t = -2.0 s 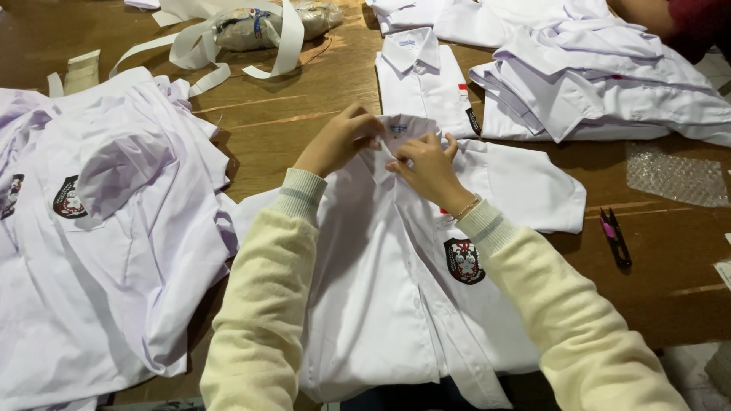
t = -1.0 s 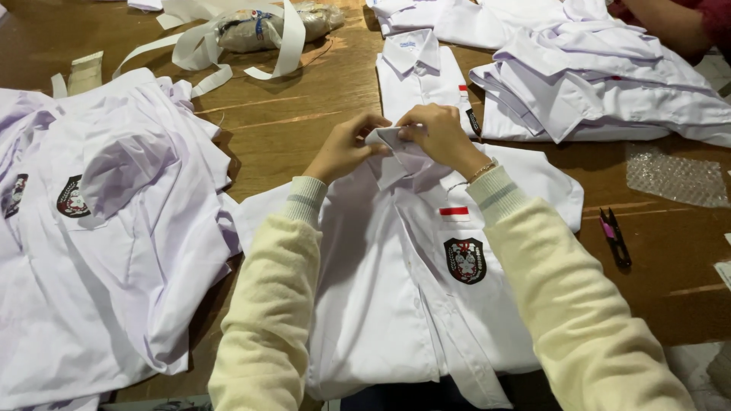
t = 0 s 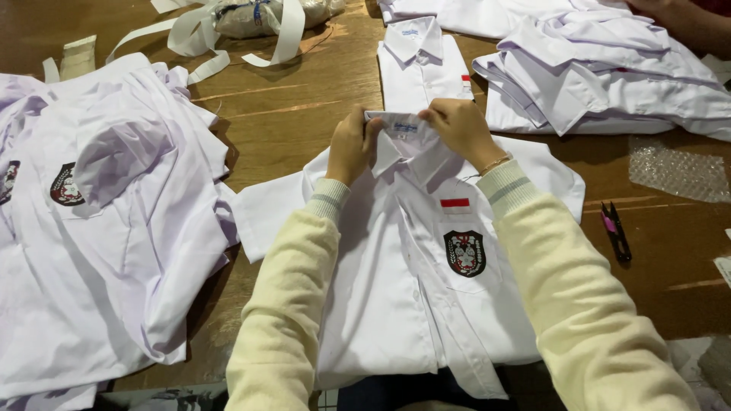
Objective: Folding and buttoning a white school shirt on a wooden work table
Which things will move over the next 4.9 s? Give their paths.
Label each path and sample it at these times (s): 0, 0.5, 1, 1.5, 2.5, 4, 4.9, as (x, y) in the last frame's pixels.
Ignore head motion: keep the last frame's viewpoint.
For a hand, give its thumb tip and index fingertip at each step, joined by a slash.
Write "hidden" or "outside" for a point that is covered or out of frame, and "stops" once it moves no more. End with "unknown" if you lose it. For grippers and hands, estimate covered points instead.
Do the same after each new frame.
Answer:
left hand: (380, 122)/(368, 124) (370, 114)/(366, 131) (360, 98)/(362, 117) (334, 162)/(326, 158) (268, 121)/(260, 131) (353, 156)/(348, 139) (293, 134)/(298, 133)
right hand: (417, 111)/(433, 121) (442, 111)/(452, 137) (438, 99)/(446, 116) (471, 145)/(476, 129) (583, 93)/(587, 103) (405, 176)/(403, 147) (406, 177)/(402, 150)

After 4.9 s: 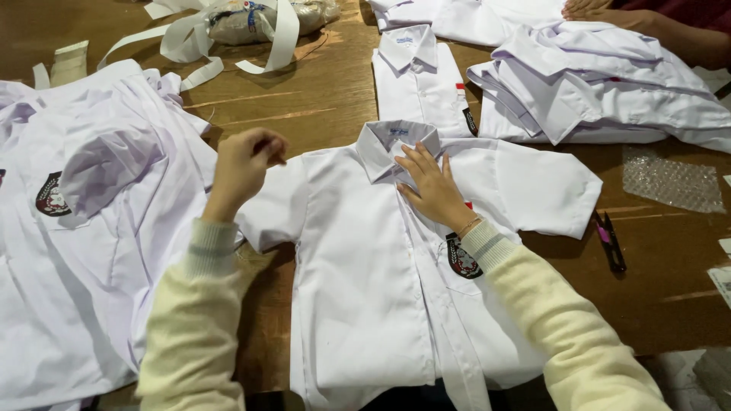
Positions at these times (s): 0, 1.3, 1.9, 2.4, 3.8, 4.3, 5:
left hand: (284, 144)/(289, 143) (335, 194)/(335, 190) (315, 166)/(315, 170) (350, 177)/(348, 177) (195, 409)/(202, 373) (351, 220)/(362, 197) (358, 190)/(352, 187)

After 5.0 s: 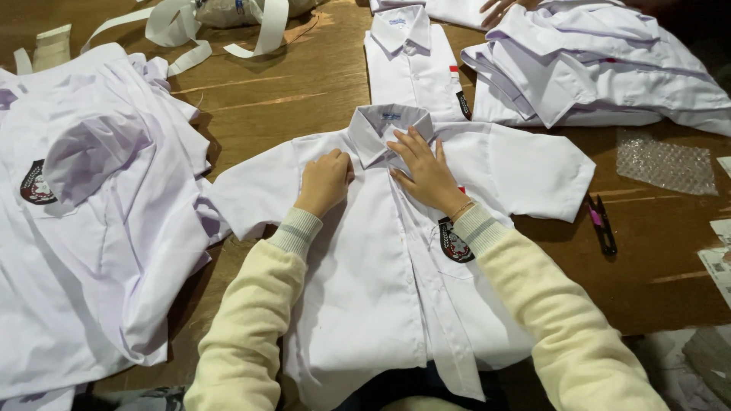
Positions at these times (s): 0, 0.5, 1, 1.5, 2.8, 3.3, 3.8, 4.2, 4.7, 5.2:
left hand: (351, 175)/(345, 172) (334, 167)/(333, 167) (221, 365)/(187, 388) (215, 337)/(198, 303) (423, 114)/(415, 107) (426, 115)/(407, 98) (412, 131)/(407, 131) (407, 145)/(411, 125) (407, 147)/(413, 125) (377, 188)/(372, 181)
right hand: (391, 172)/(386, 144) (392, 171)/(386, 144) (390, 172)/(387, 147) (423, 134)/(423, 138) (562, 164)/(562, 162) (576, 155)/(605, 146) (465, 360)/(483, 339) (444, 395)/(460, 362) outside (377, 192)/(394, 184)

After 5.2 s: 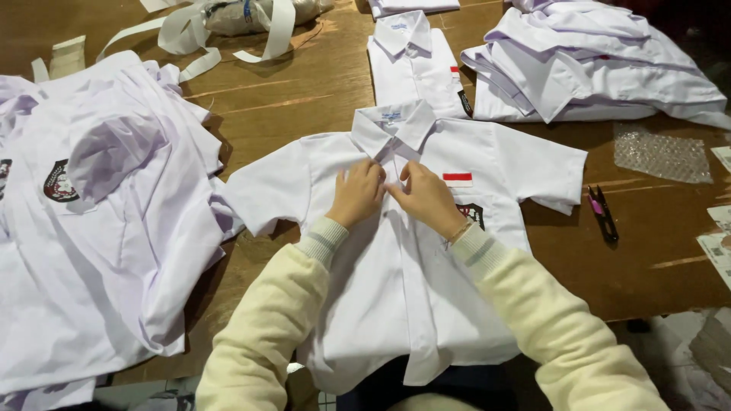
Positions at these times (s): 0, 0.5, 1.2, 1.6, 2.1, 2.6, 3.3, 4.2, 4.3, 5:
left hand: (385, 186)/(381, 179) (395, 185)/(390, 184) (404, 180)/(401, 179) (407, 179)/(402, 180) (408, 181)/(404, 182) (406, 181)/(403, 181) (404, 181)/(403, 181) (404, 178)/(400, 177) stops
right hand: (387, 188)/(403, 180) (409, 187)/(413, 183) (416, 174)/(417, 167) (410, 175)/(410, 167) (414, 180)/(415, 170) (417, 181)/(418, 169) (410, 183)/(412, 169) (405, 182)/(416, 172) (407, 181)/(416, 173) (404, 186)/(411, 176)

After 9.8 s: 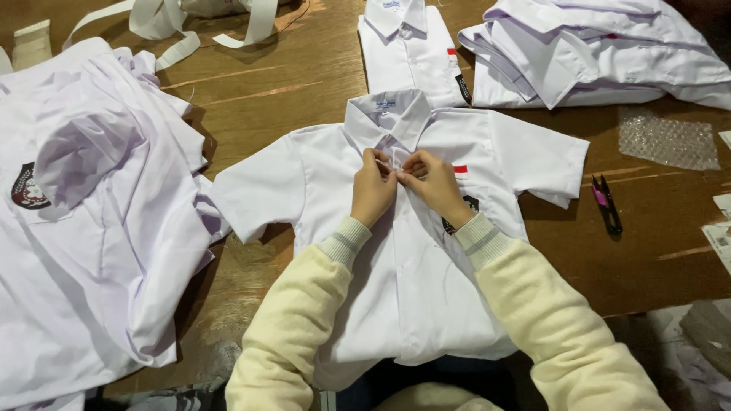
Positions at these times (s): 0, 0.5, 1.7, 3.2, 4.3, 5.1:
left hand: (393, 174)/(383, 159) (385, 134)/(383, 122) (385, 126)/(382, 125) (393, 145)/(389, 143) (387, 184)/(377, 153) (406, 192)/(409, 159)
right hand: (397, 175)/(404, 165) (388, 190)/(411, 189) (382, 340)/(393, 347) (401, 313)/(421, 303) (403, 194)/(404, 157) (411, 197)/(410, 183)

